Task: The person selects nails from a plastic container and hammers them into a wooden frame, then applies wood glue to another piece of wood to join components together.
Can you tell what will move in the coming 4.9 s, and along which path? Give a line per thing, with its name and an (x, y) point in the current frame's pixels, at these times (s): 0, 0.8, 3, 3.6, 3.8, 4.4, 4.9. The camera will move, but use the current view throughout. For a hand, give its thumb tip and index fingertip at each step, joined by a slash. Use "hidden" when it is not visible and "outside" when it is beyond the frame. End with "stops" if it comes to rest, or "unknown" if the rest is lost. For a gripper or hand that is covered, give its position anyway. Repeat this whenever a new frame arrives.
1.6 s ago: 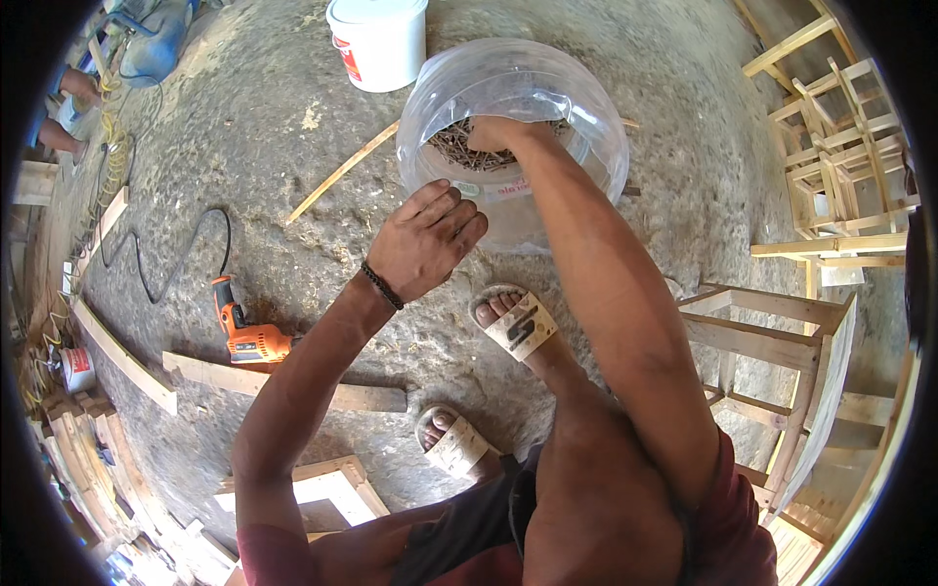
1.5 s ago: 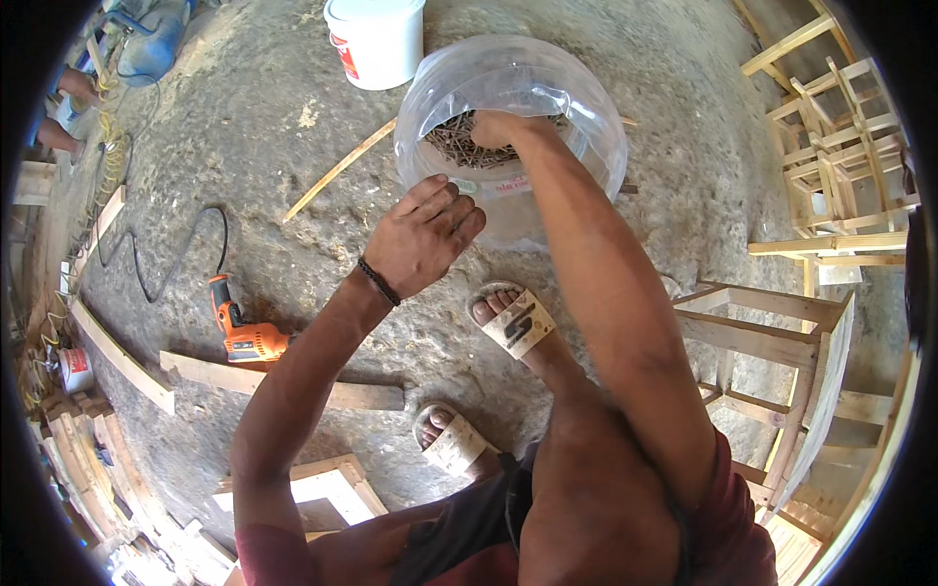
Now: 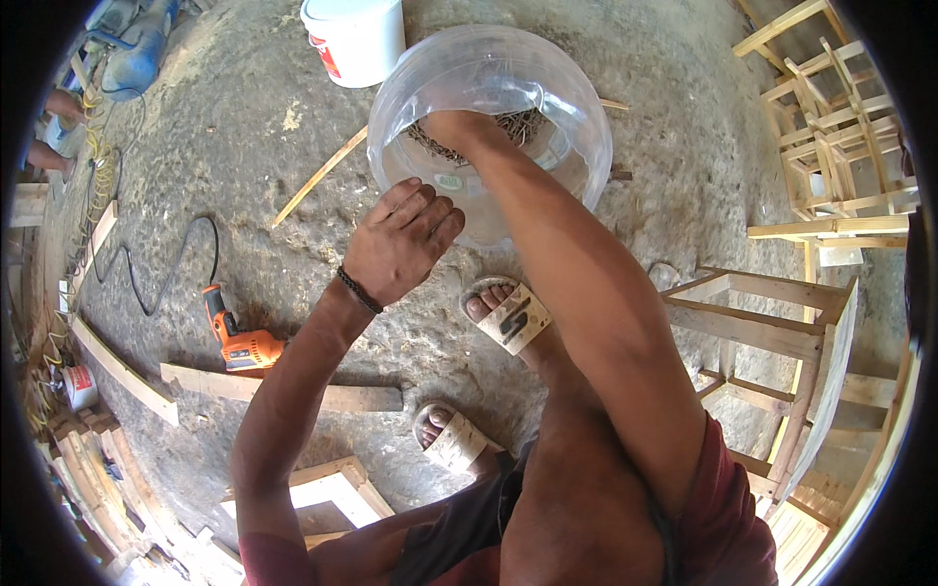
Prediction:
clear plastic jug of nails: (490, 132) (486, 93) (450, 48) stops
claw hammer with yellow and black handle: hidden hidden (579, 181) (447, 255) (419, 286) (410, 280) (445, 208)
rusty nail: hidden (466, 129) (360, 287) (369, 294) (370, 290) (370, 292) (386, 275)
left hand: (440, 238)/(453, 218) (430, 200)/(455, 166) (362, 307)/(357, 301) (370, 307)/(366, 301) (367, 306)/(366, 301) (367, 301)/(367, 303) (401, 306)/(393, 298)
right hand: (422, 101)/(426, 95) (510, 165)/(516, 158) (597, 195)/(597, 176) (470, 277)/(484, 272) (434, 304)/(443, 291) (427, 296)/(437, 285) (456, 247)/(470, 239)

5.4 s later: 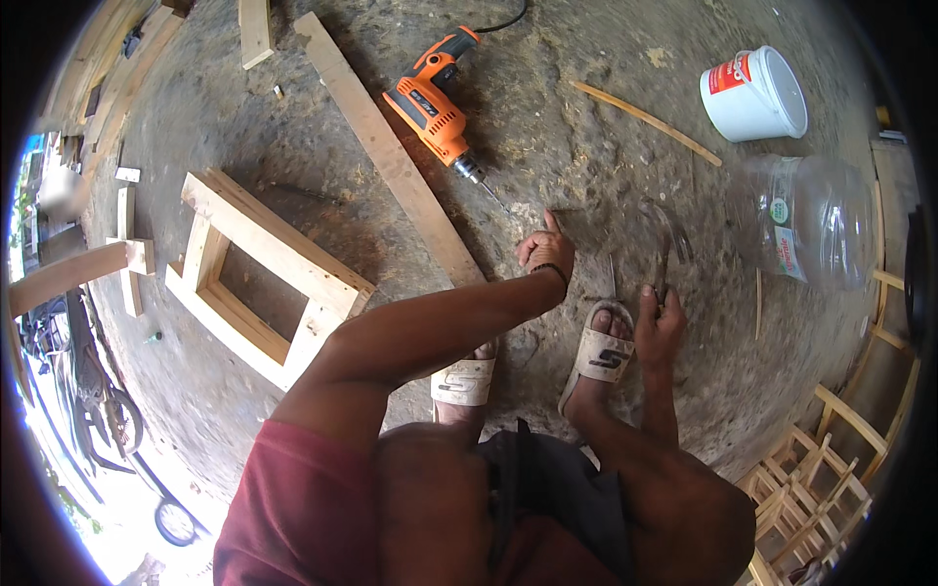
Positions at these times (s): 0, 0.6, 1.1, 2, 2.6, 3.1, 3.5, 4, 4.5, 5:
claw hammer with yellow and black handle: (664, 261) (608, 253) (591, 249) (587, 242) (670, 259) (661, 266) (653, 269) stops
rusty nail: (563, 214) (561, 211) (557, 214) (555, 215) (578, 216) (450, 261) (327, 308) (337, 295) stops
rusty nail: (695, 175) (695, 175) (695, 175) (695, 175) (695, 175) (651, 179) (599, 185) (499, 200) (349, 239) (316, 269)
left hand: (536, 252)/(534, 231) (524, 259)/(539, 216) (523, 267)/(533, 228) (518, 260)/(526, 232) (554, 218)/(549, 219) (534, 271)/(533, 261) (306, 304)/(321, 304) (323, 286)/(334, 290) (330, 286)/(336, 291) (353, 291)/(347, 292)
right hand: (648, 290)/(651, 294) (605, 283)/(616, 286) (589, 278)/(600, 280) (589, 271)/(600, 272) (665, 282)/(676, 278) (613, 272)/(618, 267) (629, 197)/(627, 179) (478, 221)/(472, 201) (345, 243)/(346, 233) (320, 269)/(320, 260)

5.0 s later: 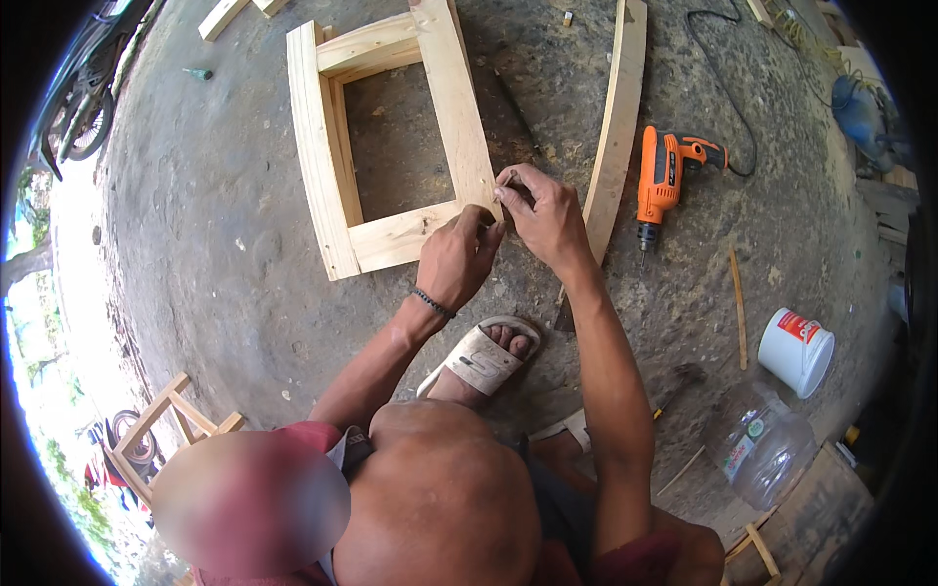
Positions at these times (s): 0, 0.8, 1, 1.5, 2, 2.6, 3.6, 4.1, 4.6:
clear plastic jug of nails: (761, 444) (761, 444) (761, 444) (761, 444) (761, 444) (761, 444) (762, 445) (731, 451) (715, 447)
rusty nail: hidden (608, 351) (572, 341) (453, 306) (321, 262) (318, 265) hidden hidden hidden
rusty nail: (625, 382) (625, 382) (617, 382) (560, 303) (332, 230) (330, 238) hidden hidden hidden
left hand: (499, 231)/(486, 225) (583, 362)/(589, 351) (591, 357)/(599, 345) (402, 305)/(408, 285) (327, 269)/(327, 259) (323, 270)/(321, 259) (557, 504)/(657, 364) outside (708, 441)/(714, 454)
right hand: (502, 189)/(506, 182) (641, 375)/(647, 370) (622, 392)/(625, 385) (556, 315)/(560, 301) (331, 227)/(338, 220) (326, 235)/(335, 226) (821, 430)/(827, 441) (704, 446)/(713, 457) (680, 463)/(690, 462)

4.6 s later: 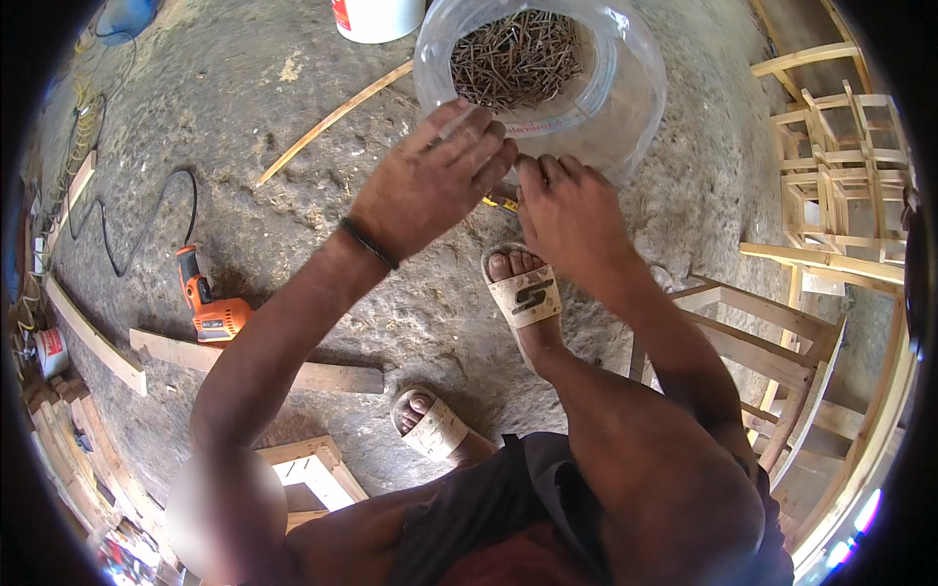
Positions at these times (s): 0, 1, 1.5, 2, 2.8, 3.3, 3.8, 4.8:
left hand: (475, 178)/(503, 149) (468, 174)/(490, 156) (476, 173)/(501, 158) (476, 168)/(498, 156) (474, 170)/(493, 158) (474, 170)/(496, 156) (459, 158)/(492, 145) (472, 178)/(494, 168)
right hand: (532, 200)/(531, 179) (513, 31)/(521, 30) (500, 90)/(507, 88) (546, 24)/(562, 28) (548, 29)/(558, 26) (544, 28)/(559, 27) (525, 30)/(541, 42) (541, 42)/(547, 43)

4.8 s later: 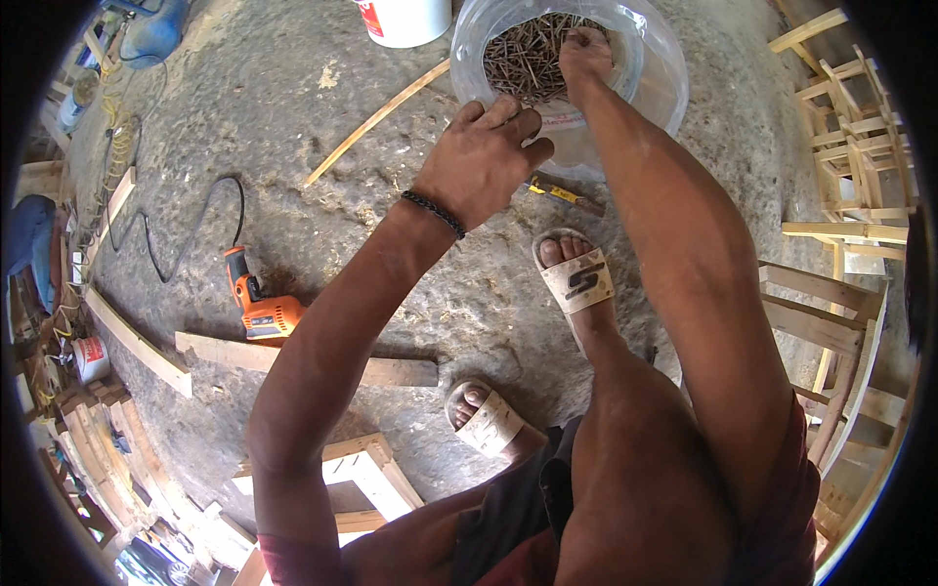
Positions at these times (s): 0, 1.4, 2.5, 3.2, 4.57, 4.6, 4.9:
clear plastic jug of nails: (569, 76) (572, 67) (565, 87) (555, 84) (567, 56) (566, 52) (561, 32)
long rusty nails: hidden hidden hidden hidden (533, 61) (543, 61) (552, 87)
left hand: (517, 158)/(538, 147) (517, 153)/(539, 140) (513, 171)/(531, 161) (505, 168)/(518, 156) (512, 145)/(531, 128) (514, 143)/(532, 126) (503, 127)/(532, 86)
right hand: (565, 32)/(570, 33) (559, 21)/(583, 24) (534, 50)/(536, 56) (527, 27)/(517, 33) (581, 84)/(587, 58) (593, 85)/(599, 58) (603, 79)/(590, 55)

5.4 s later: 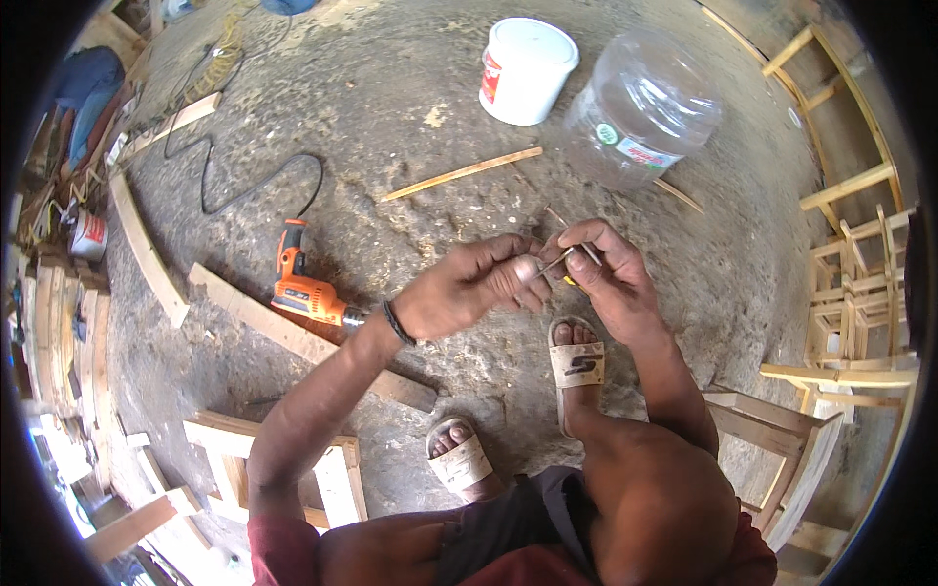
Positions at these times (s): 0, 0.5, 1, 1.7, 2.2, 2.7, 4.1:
claw hammer with yellow and black handle: (566, 275) (566, 275) (566, 275) (560, 263) (539, 263) (492, 293) (543, 278)
long rusty nails: (557, 261) (413, 286) (449, 341) (447, 298) (451, 294) (453, 299) (226, 484)
left hand: (531, 272)/(548, 259) (424, 309)/(423, 284) (436, 359)/(438, 341) (446, 326)/(443, 325) (446, 319)/(445, 317) (448, 318)/(449, 310) (216, 488)/(224, 488)
right hand: (571, 257)/(557, 246) (479, 281)/(475, 285) (480, 335)/(475, 329) (576, 289)/(575, 262) (554, 287)/(551, 272) (518, 317)/(513, 303) (556, 287)/(560, 266)

